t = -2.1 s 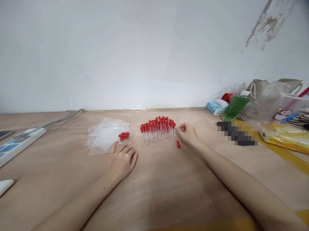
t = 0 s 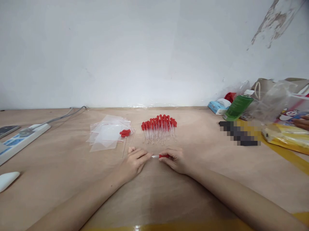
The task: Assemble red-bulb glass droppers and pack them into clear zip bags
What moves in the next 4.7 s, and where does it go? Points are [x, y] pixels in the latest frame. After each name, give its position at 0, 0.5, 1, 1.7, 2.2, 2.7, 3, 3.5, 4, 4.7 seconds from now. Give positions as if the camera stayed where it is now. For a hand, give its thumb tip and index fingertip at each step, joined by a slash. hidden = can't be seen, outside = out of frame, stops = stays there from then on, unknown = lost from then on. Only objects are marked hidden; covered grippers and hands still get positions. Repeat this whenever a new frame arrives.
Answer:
red rubber bulb: [164, 156] [161, 156] [182, 123] [179, 125] stops
clear glass dropper tube: [154, 157] [152, 157] [184, 132] [179, 133] stops
red rubber bulb: hidden hidden hidden hidden hidden hidden [127, 135] [124, 135] [143, 144] [145, 153]
clear glass dropper tube: hidden hidden hidden hidden [137, 146] [135, 152] [150, 153] [158, 145] [158, 145] [154, 155]
left hand: [147, 158]/[154, 156] [149, 158]/[155, 156] [131, 140]/[133, 135] [128, 138]/[130, 131] [126, 138]/[127, 131] [123, 136]/[126, 132] [124, 136]/[127, 134] [121, 136]/[126, 133] [139, 145]/[143, 142] [147, 153]/[150, 150]
right hand: [161, 159]/[159, 158] [159, 158]/[155, 157] [180, 118]/[178, 119] [179, 121]/[178, 121] [140, 138]/[143, 139] [138, 153]/[143, 154] [155, 154]/[158, 155] [164, 148]/[161, 147] [164, 149]/[161, 150] [160, 155]/[158, 157]

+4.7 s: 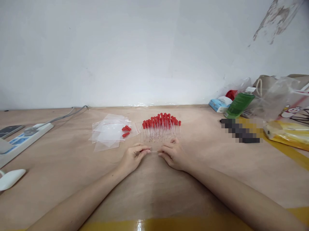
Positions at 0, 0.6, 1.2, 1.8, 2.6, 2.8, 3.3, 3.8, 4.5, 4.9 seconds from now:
red rubber bulb: [146, 151] [146, 145] [149, 152] [147, 155] [181, 118] [179, 122] [179, 121] [178, 122] hidden hidden
clear glass dropper tube: [155, 152] [155, 146] [156, 151] [156, 153] [185, 125] [180, 130] [180, 130] hidden hidden hidden
red rubber bulb: [126, 135] [126, 135] [126, 135] [126, 135] [126, 135] [126, 135] [126, 135] [125, 134] [137, 136] [144, 146]
clear glass dropper tube: hidden hidden hidden hidden hidden hidden hidden [142, 139] [157, 157] [153, 162]
left hand: [149, 150]/[151, 148] [147, 146]/[150, 145] [151, 152]/[152, 153] [152, 156]/[153, 156] [146, 150]/[148, 145] [146, 150]/[147, 147] [144, 146]/[143, 146] [128, 135]/[128, 134] [134, 138]/[138, 131] [146, 147]/[146, 146]
right hand: [161, 153]/[159, 154] [161, 150]/[160, 150] [163, 149]/[158, 150] [160, 152]/[162, 155] [184, 123]/[186, 128] [180, 125]/[182, 131] [179, 123]/[181, 127] [141, 138]/[144, 140] [166, 155]/[165, 154] [155, 162]/[155, 162]

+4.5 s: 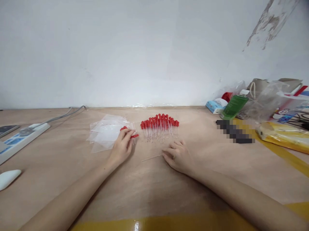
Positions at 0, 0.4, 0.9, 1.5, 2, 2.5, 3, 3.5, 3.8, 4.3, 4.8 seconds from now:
red rubber bulb: [135, 136] [142, 146] [146, 148] [147, 151] [148, 156] [148, 157] [158, 132] [176, 122] [177, 122] hidden hidden
clear glass dropper tube: [154, 157] [151, 162] [157, 148] [155, 150] [156, 154] [154, 156] [166, 137] [177, 129] [177, 129] hidden hidden
red-bulb glass dropper: hidden hidden hidden hidden hidden hidden hidden hidden hidden [178, 135] [189, 134]
left hand: [132, 139]/[136, 132] [144, 147]/[144, 146] [148, 150]/[147, 150] [149, 152]/[151, 152] [152, 157]/[153, 158] [152, 158]/[153, 159] [139, 144]/[139, 141] [140, 144]/[142, 139] [139, 143]/[138, 136] [138, 143]/[136, 138] [138, 143]/[135, 136]
right hand: [163, 155]/[163, 154] [153, 162]/[152, 162] [161, 148]/[161, 149] [160, 149]/[158, 151] [159, 152]/[162, 157] [156, 153]/[160, 160] [169, 137]/[167, 140] [176, 124]/[177, 126] [177, 125]/[177, 126] [173, 137]/[176, 138] [178, 137]/[183, 138]

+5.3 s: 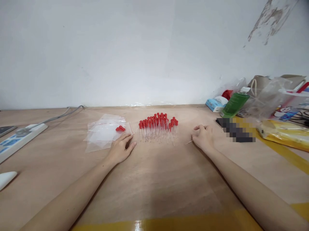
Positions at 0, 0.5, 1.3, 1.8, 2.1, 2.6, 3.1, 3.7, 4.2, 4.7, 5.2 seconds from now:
red-bulb glass dropper: [192, 140] [193, 134] [168, 127] [170, 130] [170, 130] hidden hidden hidden hidden hidden hidden
left hand: [136, 143]/[133, 136] [136, 143]/[135, 136] [146, 147]/[149, 136] [138, 139]/[138, 132] [131, 137]/[129, 132] [131, 138]/[129, 134] [130, 137]/[126, 130] [129, 134]/[126, 128] [127, 136]/[124, 133] stops
right hand: [194, 133]/[195, 129] [191, 127]/[190, 121] [165, 132]/[168, 130] [171, 134]/[170, 132] [166, 138]/[164, 134] [170, 140]/[169, 138] [164, 146]/[161, 136] [161, 146]/[160, 138] [166, 142]/[169, 139] [156, 142]/[155, 133] [157, 140]/[157, 131]

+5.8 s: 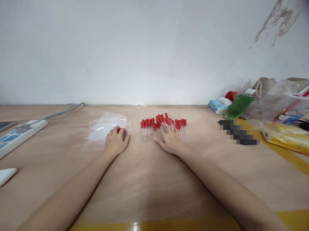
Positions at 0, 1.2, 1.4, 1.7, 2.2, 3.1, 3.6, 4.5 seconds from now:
red rubber bulb: hidden hidden [126, 131] [126, 131] [126, 130] [136, 136] [145, 144] [144, 152]
clear glass dropper tube: hidden [162, 144] [162, 153] [158, 153] [156, 144] [158, 141] [154, 145] [153, 150]
left hand: [128, 135]/[125, 132] [125, 133]/[126, 130] [124, 132]/[126, 130] [123, 132]/[124, 132] [124, 133]/[126, 133] [136, 138]/[137, 137] [148, 147]/[148, 145] [148, 153]/[150, 153]
right hand: [156, 138]/[159, 128] [160, 155]/[159, 148] [163, 160]/[164, 155] [155, 153]/[160, 151] [161, 146]/[162, 147] [163, 145]/[161, 145] [161, 147]/[158, 148] [159, 150]/[156, 152]

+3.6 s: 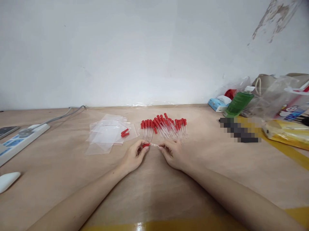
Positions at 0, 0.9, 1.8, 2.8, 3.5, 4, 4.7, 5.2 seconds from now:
red rubber bulb: [145, 145] [145, 152] [174, 117] hidden hidden hidden hidden hidden
clear glass dropper tube: [155, 146] [154, 151] [179, 125] hidden hidden hidden hidden hidden
red rubber bulb: [126, 135] [126, 135] [126, 135] [126, 135] [124, 134] [138, 144] [143, 148] [146, 152]
clear glass dropper tube: hidden hidden hidden hidden [147, 150] [152, 152] [154, 149] [154, 151]
left hand: [148, 148]/[149, 146] [149, 153]/[151, 154] [129, 137]/[129, 134] [125, 137]/[128, 134] [123, 137]/[127, 131] [142, 144]/[145, 142] [148, 150]/[149, 146] [151, 154]/[151, 152]
right hand: [161, 148]/[158, 149] [160, 150]/[156, 152] [177, 122]/[180, 128] [153, 146]/[160, 142] [146, 161]/[146, 153] [155, 152]/[158, 154] [158, 150]/[156, 152] [158, 150]/[155, 153]

